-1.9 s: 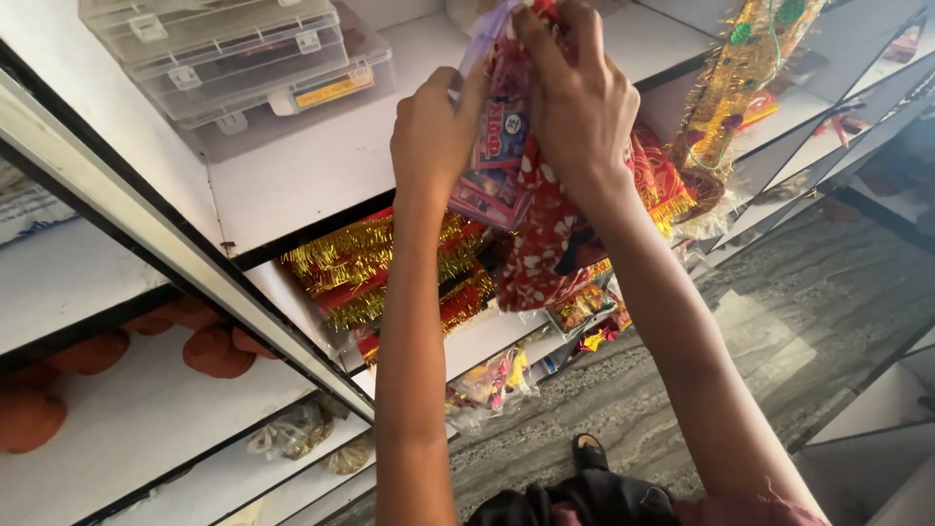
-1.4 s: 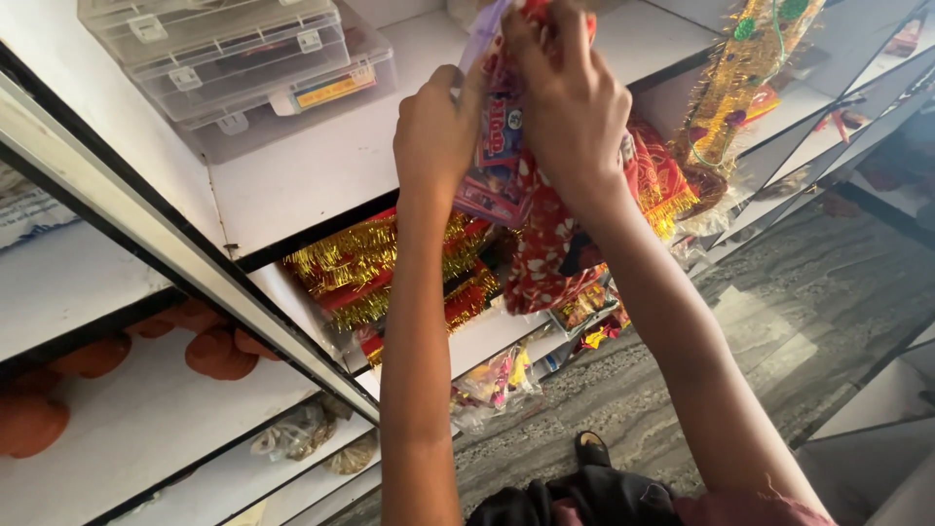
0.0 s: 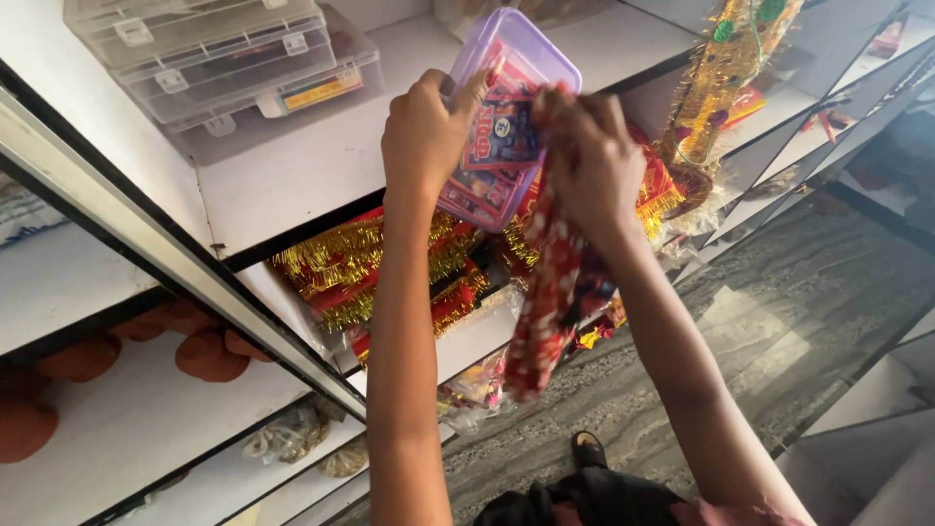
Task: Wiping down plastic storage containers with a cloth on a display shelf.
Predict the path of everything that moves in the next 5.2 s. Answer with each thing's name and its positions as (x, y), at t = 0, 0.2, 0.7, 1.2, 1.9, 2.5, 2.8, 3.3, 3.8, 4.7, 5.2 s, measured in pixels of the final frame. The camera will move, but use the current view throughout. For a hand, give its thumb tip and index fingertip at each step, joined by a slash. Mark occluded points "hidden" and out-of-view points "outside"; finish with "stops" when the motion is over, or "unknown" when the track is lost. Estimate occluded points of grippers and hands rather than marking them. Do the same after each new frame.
purple plastic container with packets: (504, 120) (504, 117) (502, 119) (502, 118) (511, 117) (509, 121) (499, 111) (490, 109) (520, 118) (561, 341) (488, 321)
red floral cloth: (555, 263) (543, 296) (536, 287) (531, 291) (520, 305) (598, 245) (626, 207) (608, 188) (601, 302) (648, 341) (573, 380)
left hand: (486, 79)/(460, 111) (484, 75)/(455, 109) (483, 76)/(458, 114) (485, 76)/(460, 111) (493, 75)/(467, 114) (494, 76)/(464, 92) (486, 61)/(458, 85) (446, 52)/(436, 102) (508, 74)/(474, 116) (555, 341)/(515, 313) (455, 345)/(458, 333)
right hand: (552, 146)/(541, 139) (521, 204)/(515, 180) (533, 183)/(524, 160) (522, 166)/(519, 141) (484, 214)/(471, 187) (561, 126)/(556, 92) (574, 81)/(577, 26) (517, 72)/(499, 22) (516, 236)/(492, 205) (598, 338)/(571, 272) (555, 347)/(568, 277)

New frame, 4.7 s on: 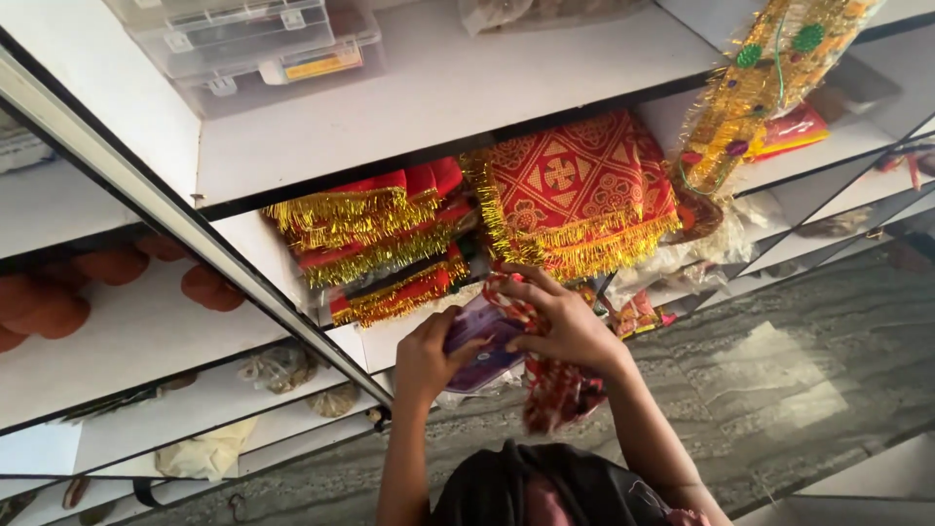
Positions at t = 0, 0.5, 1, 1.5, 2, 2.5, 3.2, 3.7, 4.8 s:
purple plastic container with packets: (482, 345) (432, 310) (459, 333) (485, 318) (479, 275) (503, 313) (476, 334) (449, 329) (436, 323)
red floral cloth: (552, 365) (494, 384) (549, 348) (553, 366) (503, 377) (562, 392) (572, 373) (535, 347) (469, 370)
left hand: (484, 344)/(458, 309) (396, 325)/(410, 316) (403, 356)/(371, 288) (441, 331)/(425, 296) (425, 317)/(411, 296) (436, 317)/(441, 288) (429, 342)/(410, 300) (411, 348)/(449, 310) (419, 342)/(440, 309)
right hand: (509, 351)/(495, 284) (487, 349)/(516, 286) (527, 332)/(525, 286) (554, 311)/(568, 252) (515, 328)/(553, 282) (611, 271)/(574, 266) (539, 351)/(559, 271) (507, 385)/(511, 379) (445, 340)/(441, 311)

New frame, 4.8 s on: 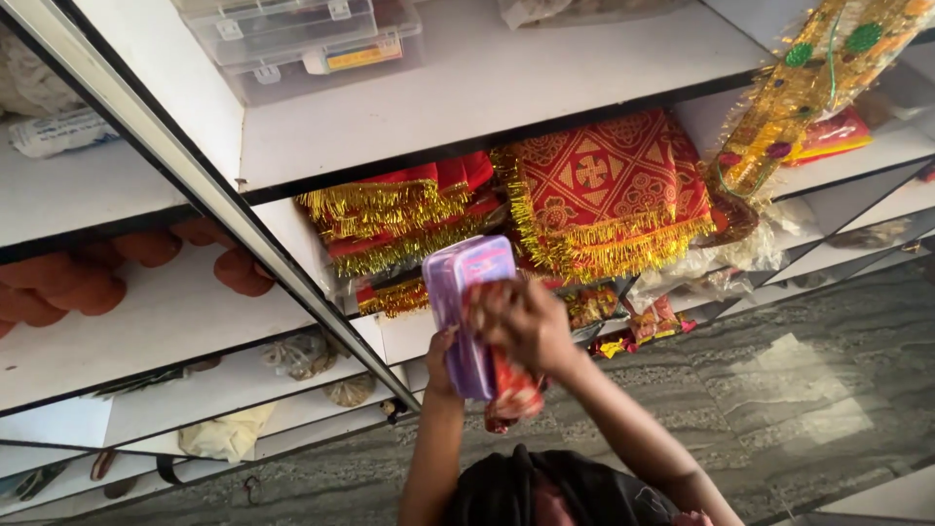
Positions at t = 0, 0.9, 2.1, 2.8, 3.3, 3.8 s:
purple plastic container with packets: (470, 310) (452, 308) (519, 309) (549, 298) (607, 303) (859, 340)
red floral cloth: (504, 358) (525, 397) (544, 402) (533, 406) (517, 392) (486, 356)
left hand: (453, 328)/(475, 297) (431, 346)/(446, 299) (474, 311)/(491, 289) (565, 391)/(559, 347) (550, 383)/(536, 334) (501, 376)/(487, 319)
right hand: (480, 327)/(478, 297) (526, 324)/(513, 304) (544, 350)/(539, 306) (552, 347)/(557, 313) (583, 358)/(593, 315) (797, 360)/(827, 336)

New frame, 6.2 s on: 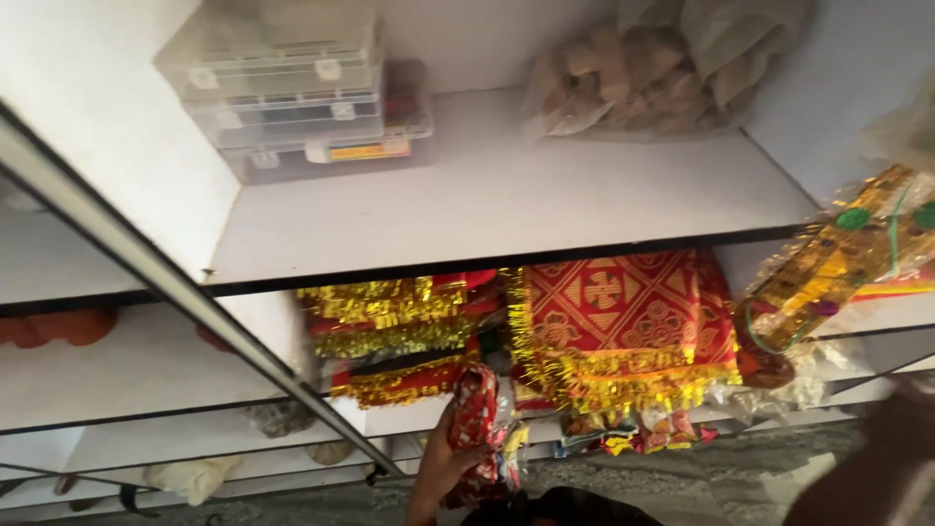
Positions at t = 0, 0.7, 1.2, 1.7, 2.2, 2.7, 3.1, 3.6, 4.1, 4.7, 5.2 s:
red floral cloth: (476, 431) (367, 471) (348, 478) (367, 479) (281, 456) (444, 321) (457, 317) (432, 301) (517, 304) (507, 277) (492, 267)
clear flat plastic box: (275, 44) (229, 46) (288, 45) (293, 72) (456, 222) (474, 215) (484, 209) (487, 219) (481, 214) stops
left hand: (489, 443)/(464, 394) (377, 491)/(365, 438) (353, 496)/(342, 441) (373, 496)/(365, 436) (299, 461)/(259, 432) (471, 286)/(453, 193) (475, 311)/(461, 238) (439, 265)/(394, 198) (561, 268)/(571, 228) (564, 235)/(589, 204) (548, 204)/(550, 171)
right hand: (824, 314)/(862, 298) (295, 90)/(276, 5) (362, 69)/(349, 29) (383, 118)/(345, 62) (550, 264)/(536, 242) (552, 279)/(542, 257) (577, 310)/(620, 284) (537, 311)/(542, 290) (544, 309)/(544, 294) (546, 304)/(550, 287) (540, 306)/(550, 279)

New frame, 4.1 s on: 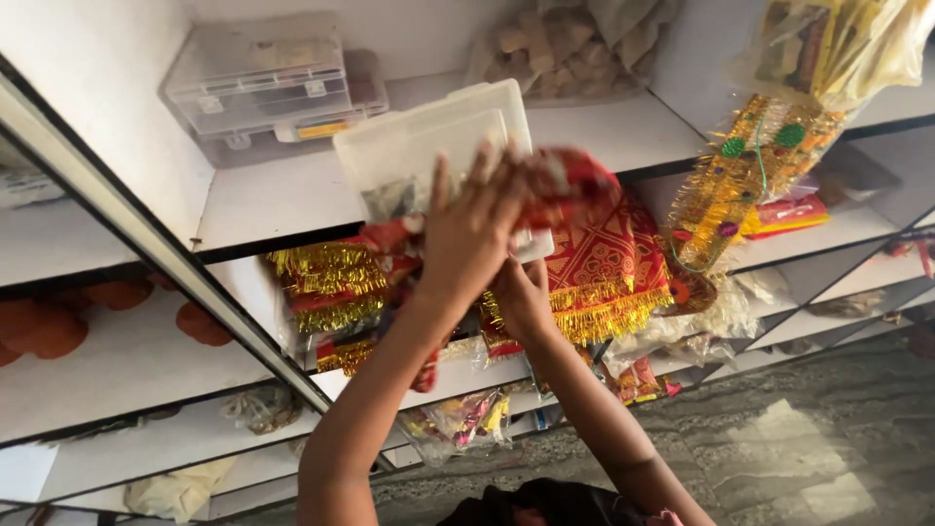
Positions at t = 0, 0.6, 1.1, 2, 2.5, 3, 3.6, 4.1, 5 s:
red floral cloth: (482, 234) (471, 216) (458, 212) (461, 221) (433, 209) (411, 194) (420, 200) (453, 212) (411, 225)
left hand: (513, 200)/(515, 162) (512, 177)/(527, 145) (496, 155)/(493, 124) (505, 145)/(493, 102) (459, 140)/(444, 107) (403, 86)/(393, 38) (422, 96)/(421, 53) (480, 165)/(490, 129) (399, 148)/(365, 92)

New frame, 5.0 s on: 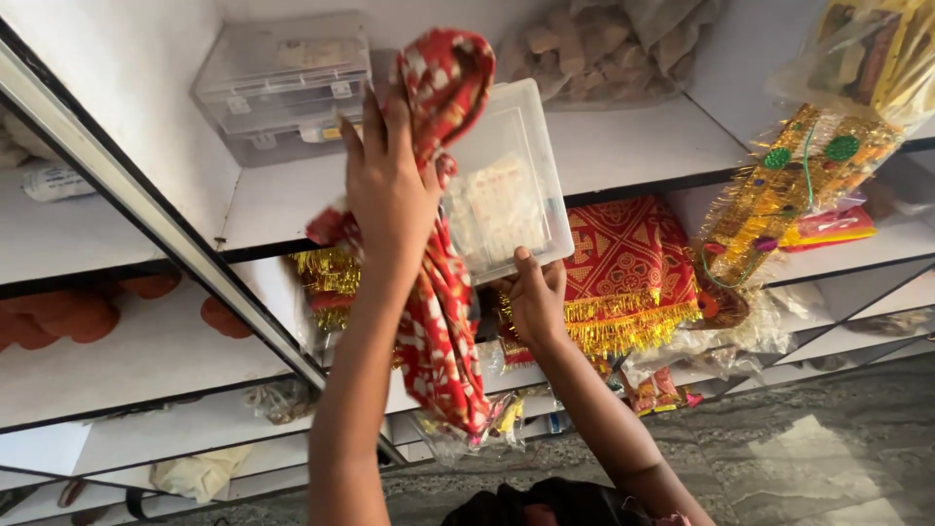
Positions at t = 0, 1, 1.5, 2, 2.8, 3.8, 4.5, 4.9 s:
red floral cloth: (431, 226) (400, 215) (449, 250) (425, 249) (510, 271) (466, 224) (479, 247) (477, 220)
clear flat plastic box: (473, 187) (490, 187) (550, 282) (518, 255) (464, 239) (535, 212) stops
left hand: (424, 148)/(392, 91) (418, 173)/(388, 131) (460, 252)/(455, 222) (421, 221)/(405, 188) (553, 243)/(517, 161) (489, 172)/(461, 103) (527, 225)/(520, 141) (491, 176)/(479, 98)
right hand: (523, 250)/(530, 238) (536, 259)/(547, 243) (599, 309)/(610, 251) (545, 303)/(588, 241) (531, 280)/(551, 240) (576, 248)/(604, 208) (575, 248)/(605, 217) (570, 246)/(599, 210)

